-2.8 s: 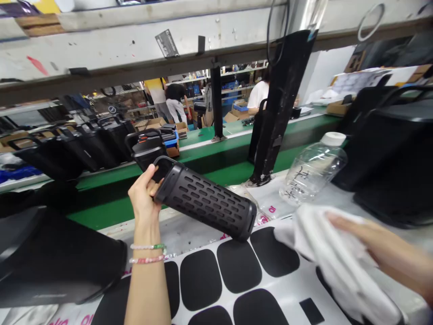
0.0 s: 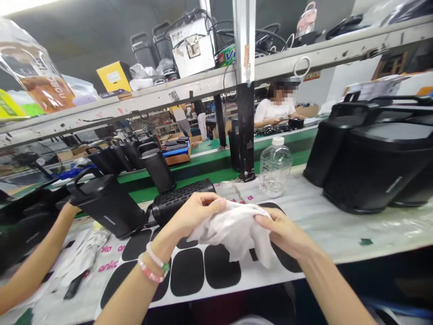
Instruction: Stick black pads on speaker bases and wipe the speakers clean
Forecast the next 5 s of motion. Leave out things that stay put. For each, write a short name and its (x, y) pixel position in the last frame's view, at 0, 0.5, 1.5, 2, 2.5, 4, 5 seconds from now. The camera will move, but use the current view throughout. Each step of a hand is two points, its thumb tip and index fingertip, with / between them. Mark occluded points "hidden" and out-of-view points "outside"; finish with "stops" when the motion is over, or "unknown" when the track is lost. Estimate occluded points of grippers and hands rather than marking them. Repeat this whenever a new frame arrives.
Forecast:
black speaker with carry handle: (181, 200) (181, 200) (181, 200) (181, 200) (185, 205) (190, 184) (195, 184)
white wiping cloth: (233, 230) (324, 199) (316, 210) (316, 214) (229, 230) (194, 169) (202, 161)
clear plastic bottle with white cap: (275, 169) (275, 169) (258, 166) (275, 168) (266, 168) stops
left hand: (230, 203)/(227, 212) (290, 167)/(259, 152) (268, 180)/(298, 174) (284, 174)/(259, 153) (197, 190)/(199, 175) (177, 155)/(185, 154) (178, 159)/(185, 156)
right hand: (253, 217)/(244, 222) (338, 179)/(325, 178) (320, 195)/(317, 191) (324, 202)/(316, 192) (228, 217)/(229, 214) (194, 174)/(185, 172) (202, 168)/(193, 171)

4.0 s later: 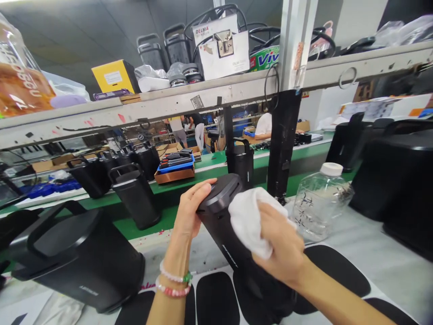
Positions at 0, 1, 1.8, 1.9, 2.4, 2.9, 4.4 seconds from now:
black speaker with carry handle: (240, 244) (248, 242) (244, 243) (239, 241) (242, 244) (246, 235) (242, 232)
white wiping cloth: (252, 219) (262, 203) (254, 218) (246, 220) (257, 223) (258, 193) (257, 216)
right hand: (248, 225)/(240, 228) (259, 213)/(252, 224) (245, 219)/(238, 227) (242, 223)/(234, 229) (258, 212)/(249, 223) (261, 202)/(255, 210) (253, 209)/(247, 214)

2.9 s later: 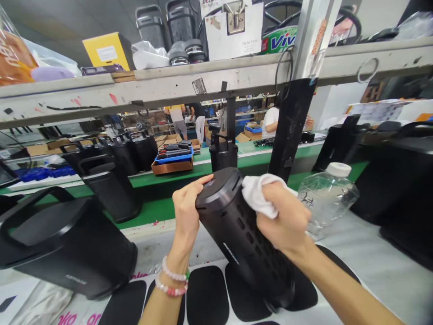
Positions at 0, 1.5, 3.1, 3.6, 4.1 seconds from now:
black speaker with carry handle: (244, 237) (239, 234) (233, 224) (243, 232) (236, 228)
white wiping cloth: (260, 192) (257, 217) (256, 219) (260, 194) (259, 219)
right hand: (263, 202)/(256, 211) (253, 209)/(247, 215) (251, 217)/(242, 224) (256, 209)/(252, 216) (255, 208)/(251, 214)

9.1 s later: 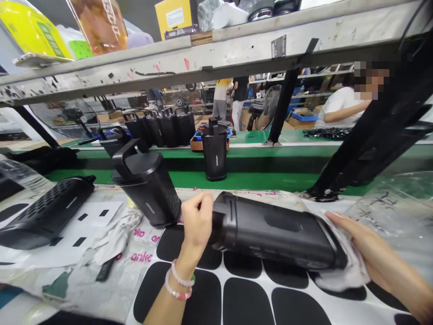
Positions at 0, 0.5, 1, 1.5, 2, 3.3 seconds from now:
black speaker with carry handle: (274, 233) (290, 234) (309, 250) (282, 222) (314, 250) hidden
white wiping cloth: (345, 266) (350, 277) (336, 285) (302, 264) (315, 233) (315, 233)
left hand: (207, 191)/(201, 213) (268, 175)/(259, 211) (310, 249)/(270, 275) (252, 184)/(253, 167) (253, 189)/(256, 174) unknown
right hand: (319, 214)/(315, 215) (328, 223)/(315, 224) (352, 232)/(323, 230) (316, 258)/(316, 243) (327, 261)/(322, 206) unknown

